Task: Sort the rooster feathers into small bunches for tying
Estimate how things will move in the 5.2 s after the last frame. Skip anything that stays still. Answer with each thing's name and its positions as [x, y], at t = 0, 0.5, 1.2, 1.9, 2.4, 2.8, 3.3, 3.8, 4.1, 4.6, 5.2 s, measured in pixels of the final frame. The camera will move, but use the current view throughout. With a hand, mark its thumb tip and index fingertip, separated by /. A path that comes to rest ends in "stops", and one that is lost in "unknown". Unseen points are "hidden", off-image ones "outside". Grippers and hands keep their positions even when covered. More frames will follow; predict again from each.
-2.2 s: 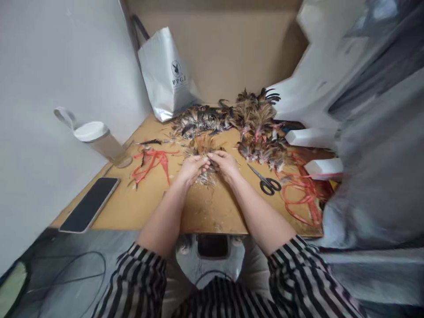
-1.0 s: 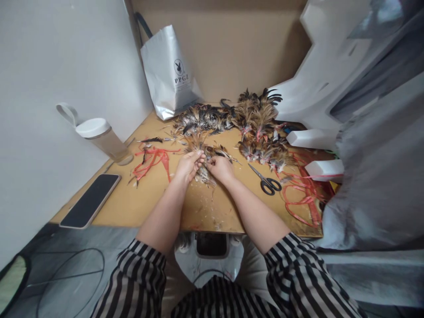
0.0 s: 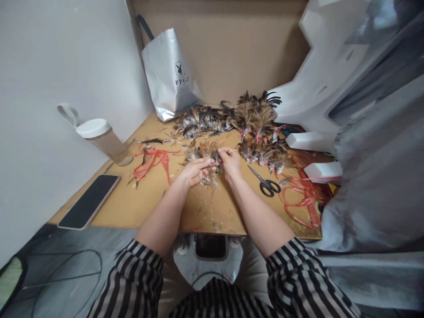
small bunch of golden-brown rooster feathers: [208, 152] [202, 148] [205, 146] [206, 148] [208, 148] [197, 145] [198, 145] [198, 146] [200, 147] [195, 145] [203, 147]
left hand: [212, 162]/[214, 162] [208, 157]/[209, 157] [209, 157]/[211, 158] [210, 160]/[211, 161] [212, 160]/[212, 163] [203, 153]/[204, 154] [204, 154]/[206, 156] [204, 155]/[206, 156] [207, 156]/[208, 157] [203, 154]/[204, 155] [208, 158]/[210, 158]
right hand: [219, 149]/[220, 152] [219, 149]/[222, 152] [214, 153]/[219, 158] [210, 154]/[213, 157] [210, 155]/[213, 157] [220, 160]/[220, 162] [219, 167]/[219, 169] [219, 160]/[218, 163] [218, 155]/[218, 157] [221, 152]/[219, 154] [212, 155]/[211, 156]

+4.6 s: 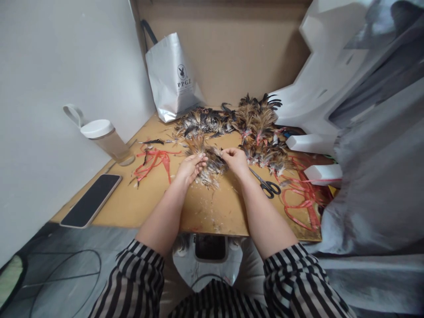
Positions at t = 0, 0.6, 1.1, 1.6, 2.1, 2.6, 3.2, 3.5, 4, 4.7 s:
small bunch of golden-brown rooster feathers: [196, 147] [204, 148] [201, 148] [203, 149] [207, 150] [207, 149] [188, 142] [185, 142] [186, 143] [192, 143]
left hand: [204, 155]/[204, 156] [209, 159]/[211, 159] [206, 159]/[208, 157] [208, 160]/[210, 159] [212, 161]/[212, 162] [212, 160]/[212, 164] [195, 150]/[197, 151] [195, 150]/[196, 150] [195, 151]/[196, 150] [200, 153]/[202, 150]
right hand: [221, 154]/[220, 156] [213, 156]/[212, 157] [213, 154]/[211, 157] [213, 154]/[216, 157] [212, 155]/[215, 157] [212, 155]/[215, 158] [215, 160]/[214, 161] [214, 155]/[211, 154] [209, 151]/[207, 151] [215, 159]/[214, 159]

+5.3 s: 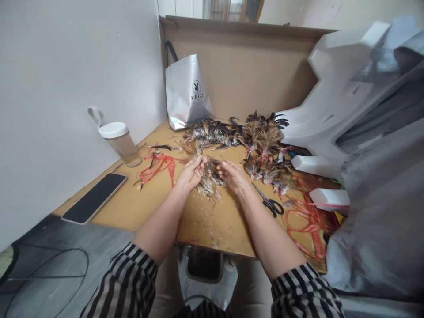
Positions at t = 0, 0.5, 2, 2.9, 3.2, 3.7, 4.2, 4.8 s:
small bunch of golden-brown rooster feathers: [194, 150] [203, 153] [215, 160] [206, 157] [206, 157] [209, 160] stops
left hand: [200, 160]/[201, 158] [209, 164]/[210, 163] [219, 172]/[217, 177] [214, 167]/[213, 168] [214, 166]/[213, 168] [215, 170]/[215, 172] stops
right hand: [222, 164]/[220, 163] [216, 166]/[216, 166] [219, 168]/[222, 172] [225, 177]/[224, 178] [227, 169]/[226, 171] [222, 167]/[223, 169] [218, 169]/[220, 170] [218, 168]/[220, 170]

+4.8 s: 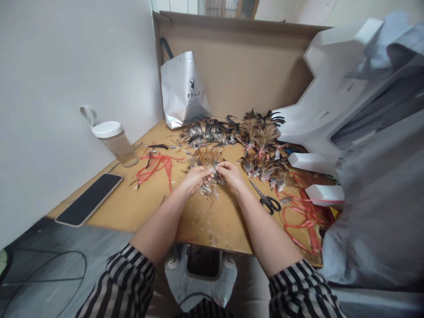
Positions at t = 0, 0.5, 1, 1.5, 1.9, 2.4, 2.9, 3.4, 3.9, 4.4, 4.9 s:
small bunch of golden-brown rooster feathers: [209, 159] [211, 159] [209, 159] [211, 157] [216, 161] [217, 161] [219, 163] [220, 163] [220, 162] [206, 155] [208, 156]

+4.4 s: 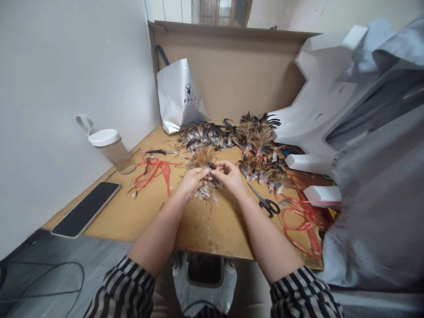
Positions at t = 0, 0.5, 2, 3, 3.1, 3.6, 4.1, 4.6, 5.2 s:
small bunch of golden-brown rooster feathers: [204, 160] [206, 161] [192, 145] [208, 157] [208, 157] [208, 157] [203, 156] [176, 146] [197, 149]
short red plastic string: hidden hidden [205, 149] [208, 179] [208, 179] [208, 180] [210, 175] [181, 165] hidden
left hand: [210, 172]/[211, 173] [210, 171]/[213, 174] [198, 156]/[199, 155] [212, 169]/[212, 170] [211, 168]/[212, 170] [212, 169]/[212, 171] [209, 165]/[210, 167] [183, 155]/[183, 157] [199, 163]/[201, 164]
right hand: [213, 171]/[215, 166] [211, 174]/[212, 174] [211, 174]/[210, 176] [214, 167]/[213, 168] [214, 167]/[214, 168] [214, 168]/[214, 169] [218, 167]/[218, 168] [235, 161]/[236, 162] [229, 161]/[231, 162]

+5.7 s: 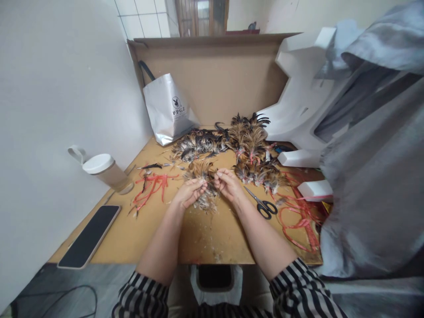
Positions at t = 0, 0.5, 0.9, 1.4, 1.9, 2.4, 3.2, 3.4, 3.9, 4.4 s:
small bunch of golden-brown rooster feathers: [199, 170] [197, 169] [198, 168] [206, 171] [211, 176] [212, 186] [209, 171] [210, 173] [218, 186] [218, 175]
left hand: [205, 182]/[206, 182] [202, 180]/[202, 180] [201, 180]/[202, 182] [208, 183]/[206, 188] [205, 189]/[205, 193] [217, 202]/[214, 207] [210, 182]/[209, 184] [208, 183]/[209, 184] [218, 197]/[218, 201] [213, 186]/[213, 189]
right hand: [219, 174]/[220, 174] [217, 175]/[216, 173] [207, 185]/[205, 186] [211, 181]/[210, 184] [209, 187]/[211, 191] [215, 194]/[217, 198] [211, 182]/[212, 184] [211, 185]/[211, 188] [216, 189]/[217, 191] [215, 184]/[218, 185]

